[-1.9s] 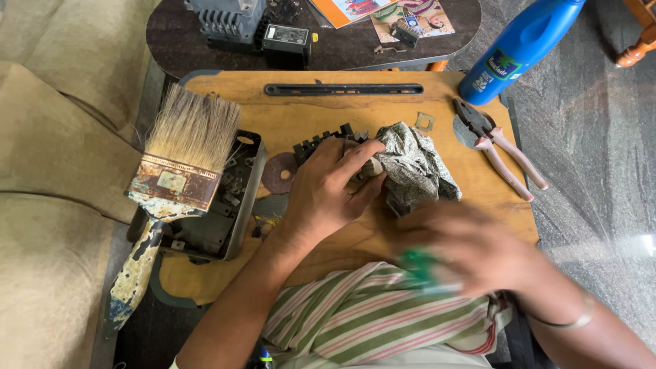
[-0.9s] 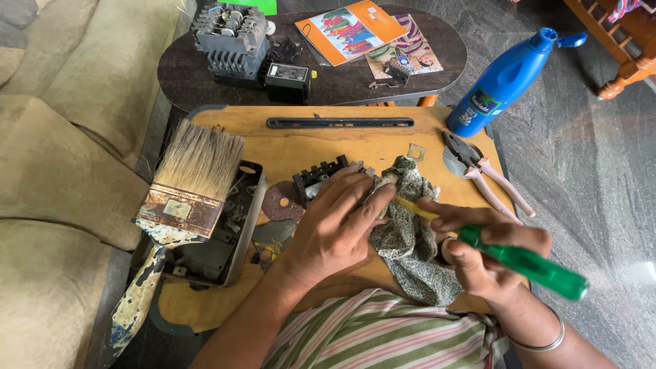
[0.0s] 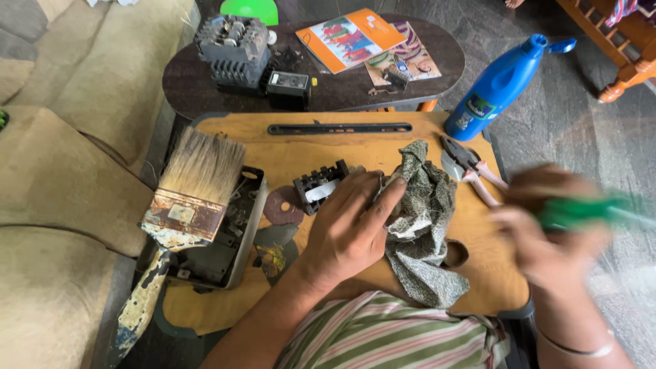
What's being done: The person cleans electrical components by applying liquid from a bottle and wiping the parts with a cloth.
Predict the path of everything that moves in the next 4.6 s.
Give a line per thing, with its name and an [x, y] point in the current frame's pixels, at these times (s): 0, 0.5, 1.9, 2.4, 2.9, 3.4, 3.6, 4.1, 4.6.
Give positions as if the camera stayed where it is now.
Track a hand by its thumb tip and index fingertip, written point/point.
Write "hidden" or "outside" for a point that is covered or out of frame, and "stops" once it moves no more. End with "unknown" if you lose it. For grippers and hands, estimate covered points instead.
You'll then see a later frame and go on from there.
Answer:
green-handled screwdriver: [559, 213] [474, 193] [535, 157] [527, 157] [433, 187] [488, 129] [474, 145] [460, 181] [428, 179]
grey patterned cloth: [422, 223] [432, 214] [457, 182] [450, 185] [409, 222] [452, 204] [432, 214] [415, 228] [409, 235]
small cream coil with wire leads: [397, 198] [406, 203] [380, 188] [384, 183] [399, 191] [416, 200] [412, 192] hidden hidden
left hand: [376, 206]/[397, 179] [414, 225]/[443, 227] [389, 199]/[372, 181] [390, 204]/[372, 179] [401, 217]/[398, 191] [411, 207]/[413, 186] [399, 196]/[399, 180] [405, 198]/[422, 180] [405, 190]/[401, 158]
right hand: [490, 210]/[519, 192] [434, 195]/[445, 176] [493, 146]/[513, 147] [485, 150]/[508, 148] [411, 194]/[433, 173] [467, 142]/[447, 142] [464, 159]/[437, 146] [437, 176]/[432, 186] [401, 197]/[414, 158]

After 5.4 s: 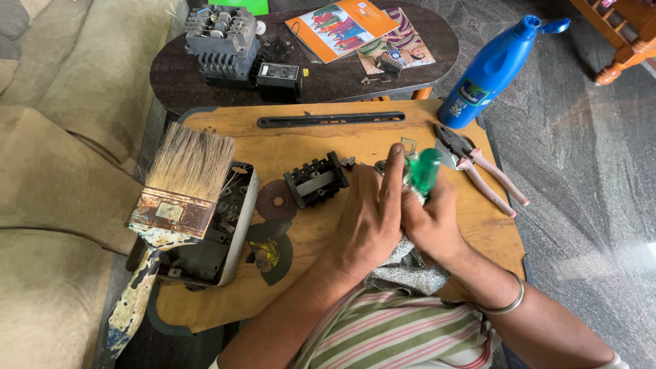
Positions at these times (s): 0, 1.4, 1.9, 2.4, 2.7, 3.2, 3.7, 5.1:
green-handled screwdriver: [421, 178] [480, 151] [415, 178] [466, 158] [430, 192] [490, 128] hidden [398, 107]
grey patterned cloth: [408, 251] [429, 209] [397, 232] [426, 212] [408, 234] [442, 182] hidden [390, 106]
small cream coil with wire leads: hidden [386, 183] [392, 187] [398, 192] [391, 213] [401, 220] [369, 227] [369, 249]
left hand: [393, 189]/[395, 152] [394, 189]/[395, 166] [376, 175]/[390, 177] [386, 171]/[405, 175] [384, 168]/[406, 168] [387, 191]/[398, 203] [367, 200]/[376, 211] [375, 226]/[376, 236]
right hand: [403, 183]/[400, 176] [464, 152]/[434, 145] [397, 184]/[398, 178] [437, 167]/[419, 152] [396, 210]/[407, 165] [464, 130]/[461, 115] unknown

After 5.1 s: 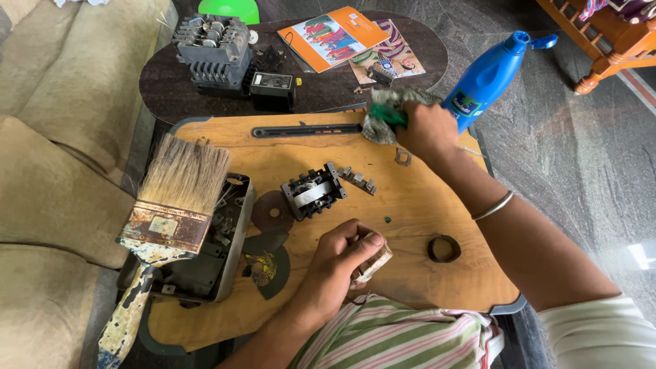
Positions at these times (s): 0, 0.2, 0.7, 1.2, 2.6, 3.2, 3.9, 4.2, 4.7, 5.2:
green-handled screwdriver: [395, 116] [409, 114] [422, 200] [432, 245] stops
grey patterned cloth: [387, 115] [386, 126] hidden hidden hidden hidden hidden [573, 271] [527, 158] [566, 167]
small cream coil with wire leads: [371, 260] [368, 262] [357, 255] [356, 255] [338, 259] [315, 269] [294, 279] [312, 270] [339, 254] [343, 257]
left hand: [377, 237]/[378, 247] [373, 239]/[376, 248] [369, 242]/[365, 245] [370, 242]/[366, 245] [351, 243]/[350, 246] [324, 248]/[330, 253] [300, 252]/[306, 257] [320, 244]/[324, 252] [348, 232]/[351, 238] [356, 242]/[355, 250]
right hand: [400, 127]/[407, 116] [405, 127]/[413, 110] [408, 206]/[411, 195] [404, 185]/[408, 183] [467, 181]/[466, 179] [492, 220]/[495, 226] [549, 224]/[546, 230] [608, 217]/[602, 216] [549, 163]/[564, 146] [581, 150]/[597, 127]

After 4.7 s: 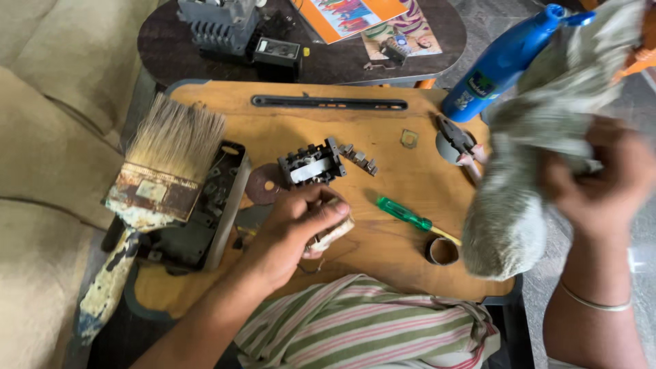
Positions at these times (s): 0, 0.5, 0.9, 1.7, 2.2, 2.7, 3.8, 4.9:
green-handled screwdriver: [428, 227] [428, 227] [428, 227] [433, 161] [435, 140] [402, 145] [396, 193] [396, 193]
grey patterned cloth: [538, 144] [583, 156] [502, 226] stops
small cream coil with wire leads: [330, 230] [334, 233] [341, 218] [336, 190] [295, 131] [323, 146] [350, 155] [388, 136]
left hand: [341, 207]/[343, 215] [348, 219]/[347, 227] [350, 195]/[353, 204] [350, 210]/[345, 172] [301, 150]/[289, 97] [322, 165]/[304, 124] [325, 161]/[330, 154] [343, 189]/[340, 172]
right hand: [559, 153]/[578, 136] [595, 141]/[617, 117] [462, 174]/[474, 151] [425, 179]/[428, 154] [430, 157]/[426, 116] [396, 157]/[402, 135] [358, 160]/[352, 127] [400, 158]/[418, 101]

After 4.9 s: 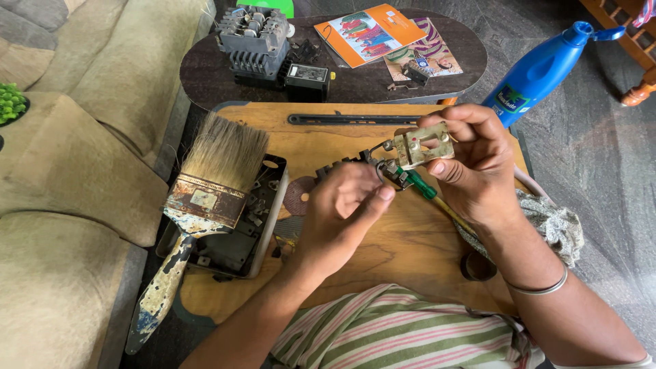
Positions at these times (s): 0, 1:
left hand: [385, 193]/[380, 179] [404, 197]/[385, 192]
right hand: [434, 165]/[450, 113] [450, 157]/[452, 119]

